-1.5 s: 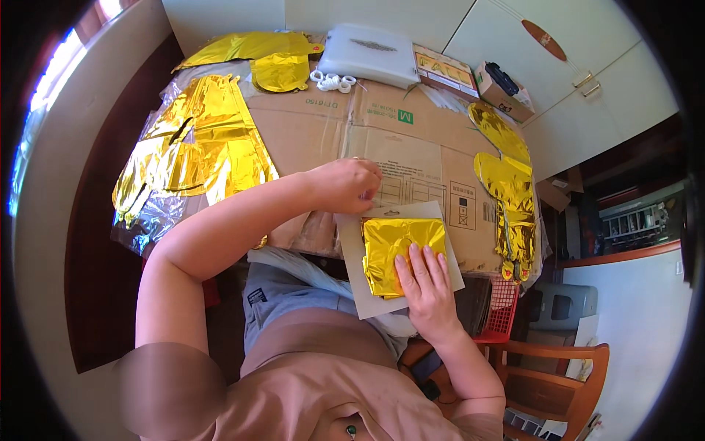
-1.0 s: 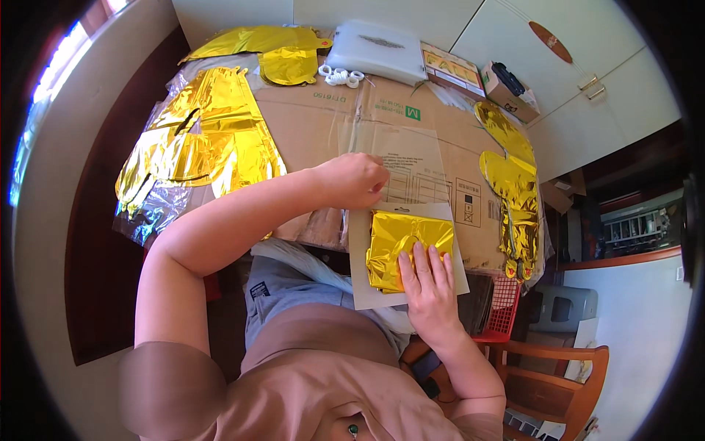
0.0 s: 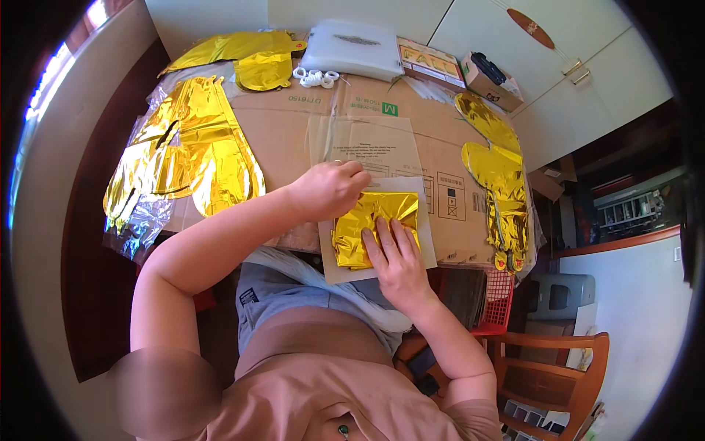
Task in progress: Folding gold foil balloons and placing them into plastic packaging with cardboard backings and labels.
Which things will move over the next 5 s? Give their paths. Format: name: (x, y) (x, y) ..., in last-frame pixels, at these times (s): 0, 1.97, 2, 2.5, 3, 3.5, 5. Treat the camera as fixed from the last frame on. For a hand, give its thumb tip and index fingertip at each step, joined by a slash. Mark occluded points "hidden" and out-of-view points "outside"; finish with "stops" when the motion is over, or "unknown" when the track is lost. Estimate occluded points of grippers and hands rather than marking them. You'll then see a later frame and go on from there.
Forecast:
folded gold foil balloons on cardboard backing: (377, 227) (381, 199) (381, 197) (372, 189) (366, 197) (374, 195) (357, 208)
clear plastic packaging bag: (362, 149) (355, 133) (355, 133) (348, 139) (348, 148) (365, 147) (354, 194)
left hand: (356, 194)/(358, 186) (337, 188)/(341, 183) (336, 188)/(340, 184) (309, 205)/(298, 185) (328, 186)/(324, 169) (348, 181)/(374, 175) (370, 253)/(379, 241)
right hand: (378, 258)/(369, 230) (400, 244)/(399, 233) (400, 242)/(399, 232) (407, 228)/(405, 220) (397, 239)/(397, 232) (398, 240)/(398, 236) (377, 253)/(374, 244)

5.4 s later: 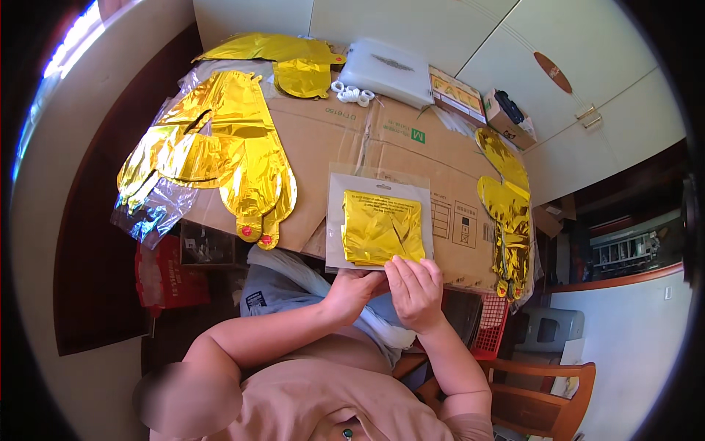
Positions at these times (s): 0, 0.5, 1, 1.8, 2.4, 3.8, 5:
folded gold foil balloons on cardboard backing: (382, 227) (381, 224) (383, 223) (382, 222) (383, 217) (385, 214) (387, 212)
left hand: (385, 269)/(394, 263) (384, 267)/(397, 268) (382, 265)/(394, 268) (376, 287)/(382, 289) (341, 262)/(338, 232) (344, 252)/(346, 245) (345, 256)/(347, 250)
right hand: (393, 279)/(391, 263) (388, 277)/(387, 259) (388, 277)/(386, 258) (389, 269)/(393, 258) (377, 259)/(380, 240) (373, 254)/(375, 242) (377, 263)/(376, 252)

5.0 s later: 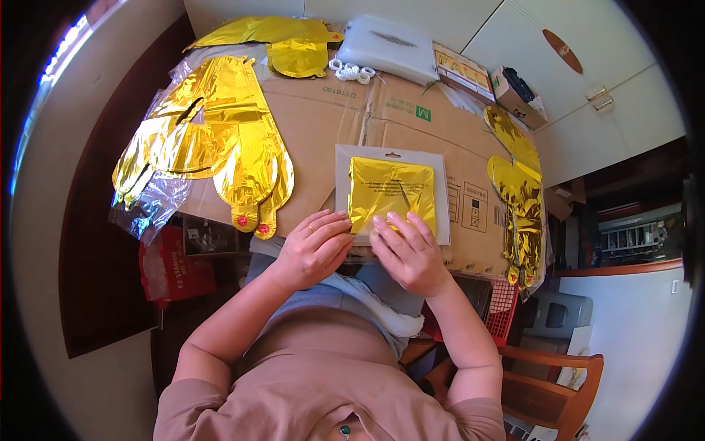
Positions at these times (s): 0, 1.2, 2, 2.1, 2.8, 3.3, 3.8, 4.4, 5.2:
folded gold foil balloons on cardboard backing: (391, 195) (391, 203) (378, 205) (380, 204) (391, 204) stops
clear plastic packaging bag: (391, 193) (391, 200) (378, 202) (380, 202) (391, 202) stops
thin clear plastic straw: hidden hidden hidden hidden hidden hidden hidden (440, 98) (455, 238)
right hand: (382, 250)/(381, 238) (415, 249)/(418, 233) (383, 213)/(408, 173) (384, 215)/(409, 173) (471, 202)/(465, 188) (458, 200)/(450, 187) (470, 167)/(462, 165) (447, 107)/(451, 107) (462, 249)/(466, 243)

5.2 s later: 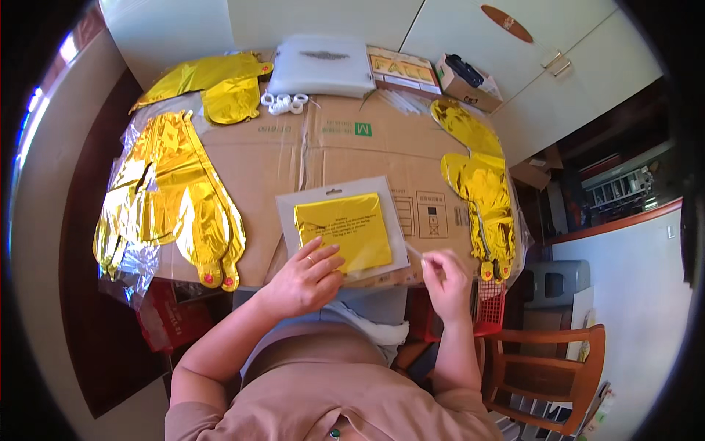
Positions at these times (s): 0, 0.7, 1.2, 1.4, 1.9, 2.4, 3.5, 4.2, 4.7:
thin clear plastic straw: (414, 250) (373, 268) (366, 266) (366, 267) hidden hidden hidden hidden hidden
left hand: (335, 283)/(336, 277) (337, 278)/(339, 273) (338, 279)/(337, 274) (337, 279)/(336, 273) (341, 282)/(338, 275) (373, 278)/(386, 271) unknown
right hand: (424, 259)/(426, 254) (394, 264)/(399, 261) (400, 259)/(397, 246) (399, 256)/(396, 246) (408, 281)/(411, 274) (408, 283)/(412, 274) (406, 281)/(413, 278) (407, 278)/(412, 274) (408, 284)/(414, 278)

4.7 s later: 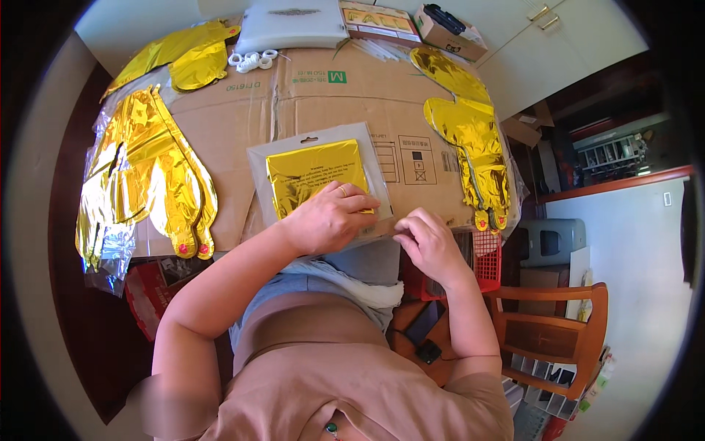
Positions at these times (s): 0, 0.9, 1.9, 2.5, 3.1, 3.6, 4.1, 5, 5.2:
folded gold foil balloons on cardboard backing: (316, 180) (316, 181) (318, 189) (318, 184) (330, 176) (346, 179) (341, 179) (319, 186) (323, 195)
clear plastic packaging bag: (316, 178) (316, 179) (318, 186) (318, 183) (330, 175) (345, 178) (341, 178) (319, 185) (322, 194)
thin adhesive liner strip: hidden hidden (373, 249) (282, 270) hidden hidden hidden hidden hidden
left hand: (357, 227)/(371, 221) (351, 227)/(373, 220) (358, 269)/(373, 255) (256, 279)/(260, 276) (161, 264)/(160, 267) (191, 256)/(187, 256) (186, 264)/(180, 263) (280, 270)/(278, 252) (289, 260)/(291, 250)
right hand: (398, 238)/(403, 230) (397, 238)/(402, 230) (377, 272)/(385, 266) (387, 229)/(375, 211) (400, 224)/(385, 207) (407, 229)/(394, 213) (403, 230)/(390, 213) (379, 255)/(371, 222) (380, 250)/(375, 227)

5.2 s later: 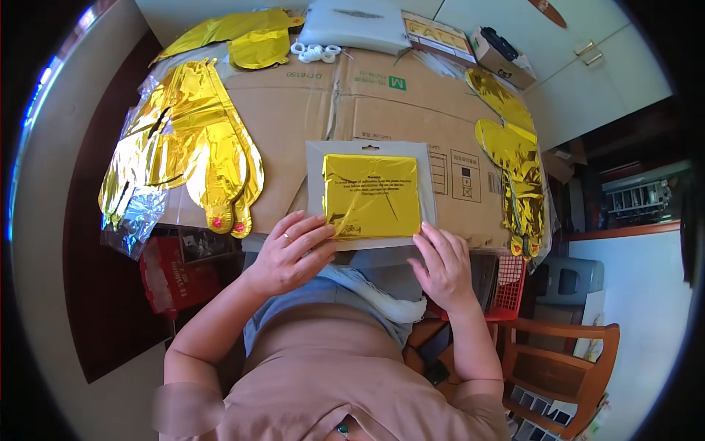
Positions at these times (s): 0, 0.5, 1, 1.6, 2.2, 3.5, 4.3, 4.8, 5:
folded gold foil balloons on cardboard backing: (371, 195) (373, 197) (373, 196) (375, 187) (371, 190) (370, 191) (409, 298) (545, 342) (559, 347)
clear plastic packaging bag: (371, 194) (373, 196) (373, 195) (375, 186) (371, 188) (371, 189) (410, 295) (545, 342) (559, 347)
left hand: (326, 255)/(331, 245) (319, 253)/(311, 250) (318, 239)/(307, 243) (337, 224)/(344, 190) (402, 257)/(394, 194) (373, 208)/(352, 147) (349, 320)/(366, 323) (320, 286)/(333, 276) (282, 279)/(289, 264)
right hand: (416, 260)/(418, 236) (419, 252)/(426, 247) (420, 239)/(435, 245) (416, 232)/(440, 236) (409, 199)/(428, 170) (387, 201)/(408, 161) (477, 292)/(464, 278) (552, 342)/(552, 333) (546, 363)/(547, 359)

